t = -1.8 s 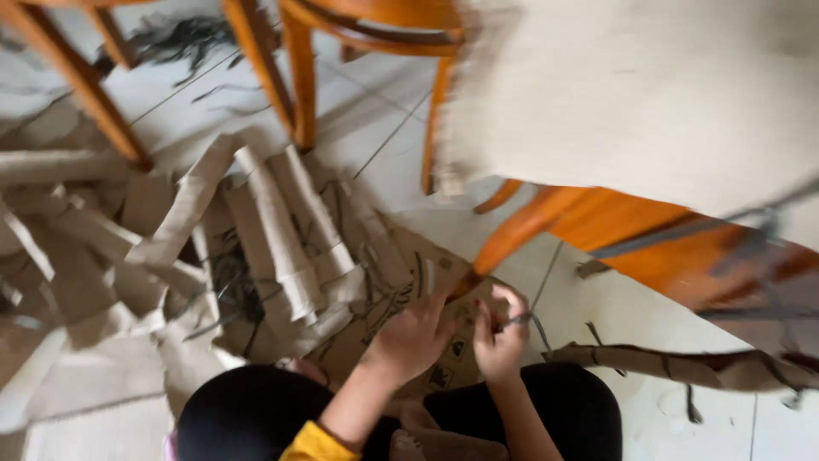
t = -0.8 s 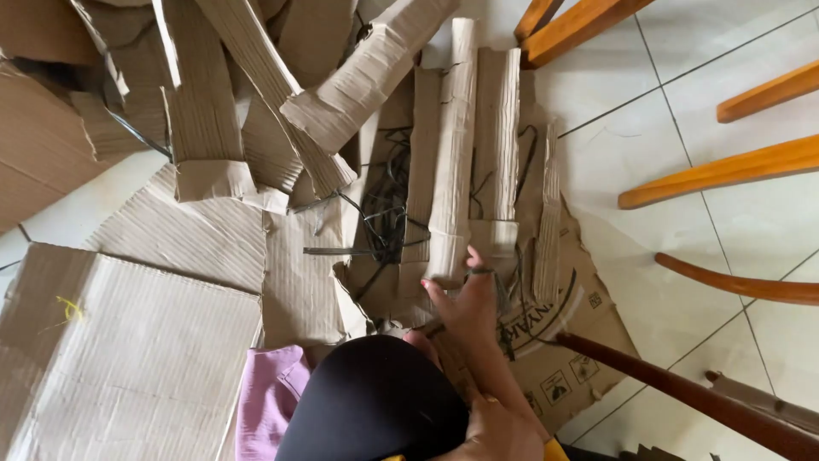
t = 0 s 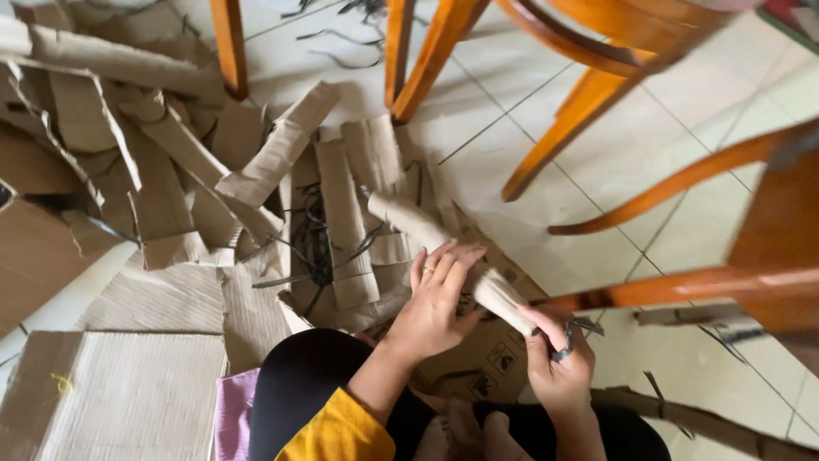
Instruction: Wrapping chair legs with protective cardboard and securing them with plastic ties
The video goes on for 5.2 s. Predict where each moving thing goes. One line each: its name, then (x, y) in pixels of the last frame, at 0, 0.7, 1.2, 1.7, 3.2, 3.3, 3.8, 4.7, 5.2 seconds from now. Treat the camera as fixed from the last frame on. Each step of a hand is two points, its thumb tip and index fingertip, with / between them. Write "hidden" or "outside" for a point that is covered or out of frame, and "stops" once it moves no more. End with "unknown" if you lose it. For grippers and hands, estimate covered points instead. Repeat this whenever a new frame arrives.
rolled corrugated cardboard sleeve: (450, 262) (583, 313) (582, 279) (597, 278) (629, 282) (628, 283) (649, 282) (682, 278) (672, 279)
dark gray plastic tie: (567, 341) (756, 371) (756, 333) (737, 331) (747, 307) (723, 314) (686, 343) (692, 267) (668, 286)
left hand: (474, 317)/(482, 253) (672, 360)/(659, 330) (665, 278)/(663, 265) (707, 301)/(692, 252) (702, 304)/(694, 267) (692, 306)/(693, 265) (671, 317)/(699, 257) (676, 276)/(690, 249) (650, 291)/(647, 293)
right hand: (526, 332)/(522, 310) (694, 348)/(704, 336) (704, 287)/(723, 290) (697, 303)/(701, 289) (788, 356)/(742, 319) (745, 334)/(733, 316) (704, 293)/(732, 273) (707, 252)/(731, 274) (734, 298)/(714, 256)

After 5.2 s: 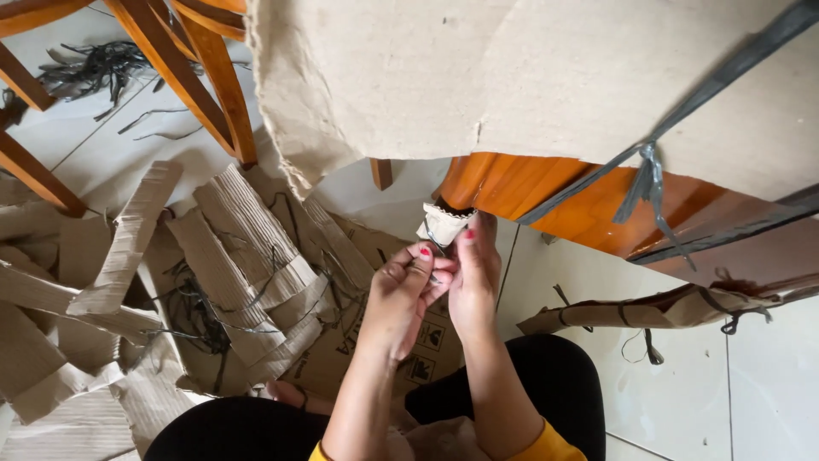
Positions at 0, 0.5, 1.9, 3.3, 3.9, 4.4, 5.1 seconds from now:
rolled corrugated cardboard sleeve: (445, 229) (447, 229) (459, 218) stops
dark gray plastic tie: (434, 241) (428, 262) (451, 240) (436, 234) (458, 246) (467, 251) (446, 248)
left hand: (424, 251)/(438, 248) (450, 265)/(445, 264) (476, 243)/(474, 233) (438, 245)/(444, 247) (430, 232)/(447, 234) (423, 231)/(440, 230) (399, 230)/(411, 222)
right hand: (466, 235)/(463, 196) (445, 243)/(461, 216) (476, 262)/(472, 255) (463, 236)/(454, 235) (468, 241)/(471, 260) (482, 260)/(515, 263) (474, 282)/(475, 286)

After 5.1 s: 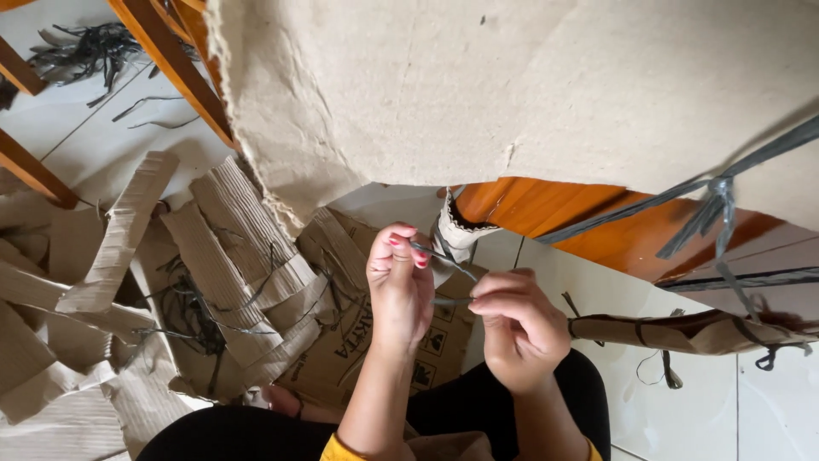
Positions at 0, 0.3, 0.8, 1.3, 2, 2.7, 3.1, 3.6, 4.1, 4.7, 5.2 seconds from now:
dark gray plastic tie: (448, 261) (456, 244) (453, 245) (458, 245) (465, 242) (472, 266) (457, 249) (463, 249) (462, 250) (475, 253) (470, 249)
left hand: (398, 239)/(411, 231) (381, 219)/(359, 206) (379, 225)/(377, 203) (449, 255)/(437, 248) (432, 235)/(453, 257) (461, 249)/(456, 244) (460, 265)/(457, 243) (461, 259)/(458, 250) (458, 266)/(459, 260) (462, 262)/(464, 253) (461, 259)/(456, 262)
right hand: (477, 299)/(477, 304) (500, 264)/(468, 277) (487, 242)/(491, 240) (497, 255)/(490, 260) (490, 253)/(481, 270) (495, 281)/(488, 290) (466, 292)/(470, 275) (463, 264)/(475, 256) (474, 259)/(478, 244) (490, 249)/(492, 229) (481, 262)/(477, 246)

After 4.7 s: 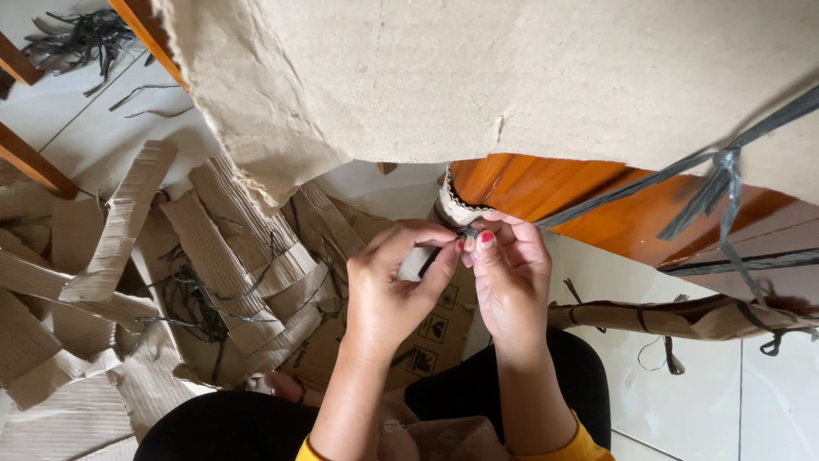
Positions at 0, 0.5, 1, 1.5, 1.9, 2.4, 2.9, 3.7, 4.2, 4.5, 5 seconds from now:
dark gray plastic tie: (466, 234) (462, 232) (471, 232) (466, 231) (464, 226) (452, 212) stops
dark gray plastic tie: hidden hidden hidden hidden hidden hidden hidden (264, 319) (345, 300) (447, 291) (482, 244)
left hand: (453, 243)/(455, 234) (453, 242)/(448, 244) (453, 237)/(463, 232) (455, 237)/(452, 233) (429, 212)/(432, 221) (364, 328)/(362, 312) (382, 398)/(374, 380) (369, 412)/(369, 415) (380, 370)/(376, 371) (387, 372)/(376, 365) (406, 310)/(407, 292)
right hand: (482, 232)/(483, 213) (473, 246)/(469, 230) (482, 237)/(484, 221) (474, 241)/(481, 224) (506, 223)/(513, 236) (441, 317)/(441, 301) (373, 350)/(377, 340) (279, 350)/(275, 328) (368, 322)/(368, 310) (473, 299)/(476, 298) (496, 270)/(495, 267)

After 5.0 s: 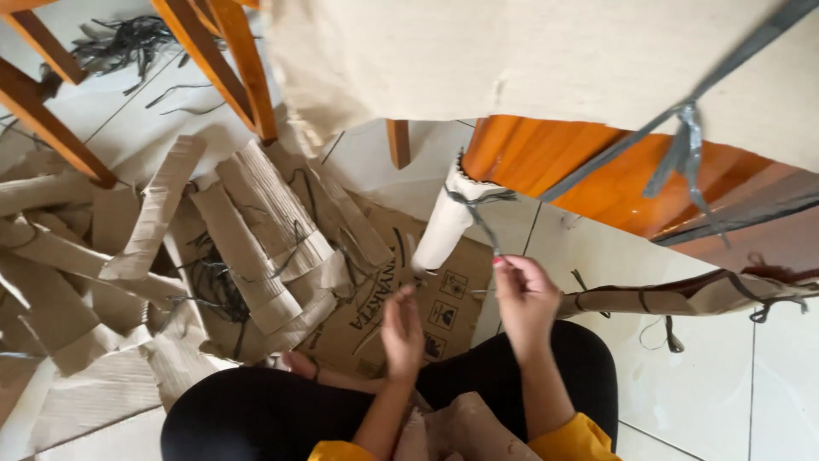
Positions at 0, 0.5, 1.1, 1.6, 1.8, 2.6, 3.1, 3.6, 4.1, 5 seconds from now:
dark gray plastic tie: (488, 236) (468, 241) (461, 233) (446, 241) (429, 225) (428, 236) (433, 265) (425, 271) (459, 246) (447, 254)
left hand: (409, 301)/(411, 284) (428, 243)/(433, 222) (459, 232)/(438, 215) (444, 250)/(454, 203) (410, 210)/(430, 207) (446, 237)/(455, 247) (453, 235)/(460, 241) (453, 234)/(454, 257) (454, 239)/(457, 260) (450, 261)/(451, 273)
right hand: (501, 263)/(500, 259) (474, 258)/(472, 254) (464, 244)/(466, 234) (438, 240)/(462, 213) (437, 238)/(457, 215) (452, 237)/(451, 216) (440, 280)/(434, 282) (454, 259)/(451, 250) (476, 254)/(472, 252) (464, 254)/(477, 234)

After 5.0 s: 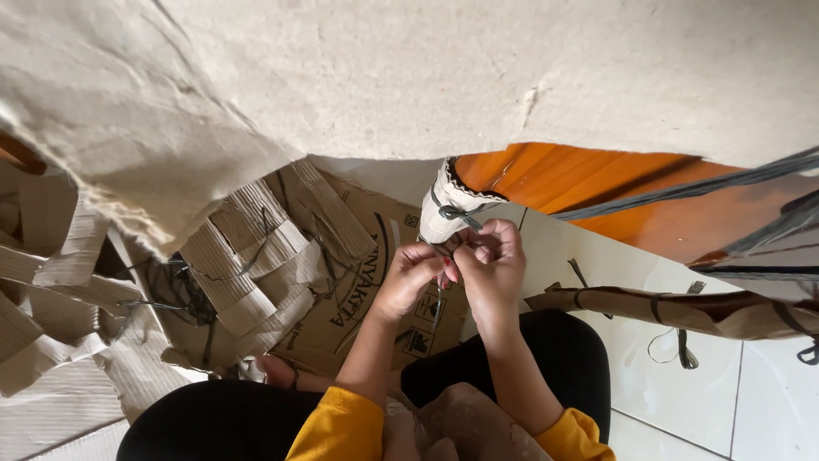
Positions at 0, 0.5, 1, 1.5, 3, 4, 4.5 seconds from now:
left hand: (447, 262)/(448, 274) (441, 253)/(443, 273) (425, 242)/(424, 262) (399, 246)/(410, 268) (455, 245)/(442, 235) (445, 258)/(441, 245) (436, 255)/(438, 244)
right hand: (463, 255)/(478, 233) (464, 268)/(478, 240) (499, 271)/(487, 286) (461, 229)/(462, 243) (428, 294)/(442, 304) (448, 257)/(443, 250) (442, 257)/(445, 247)

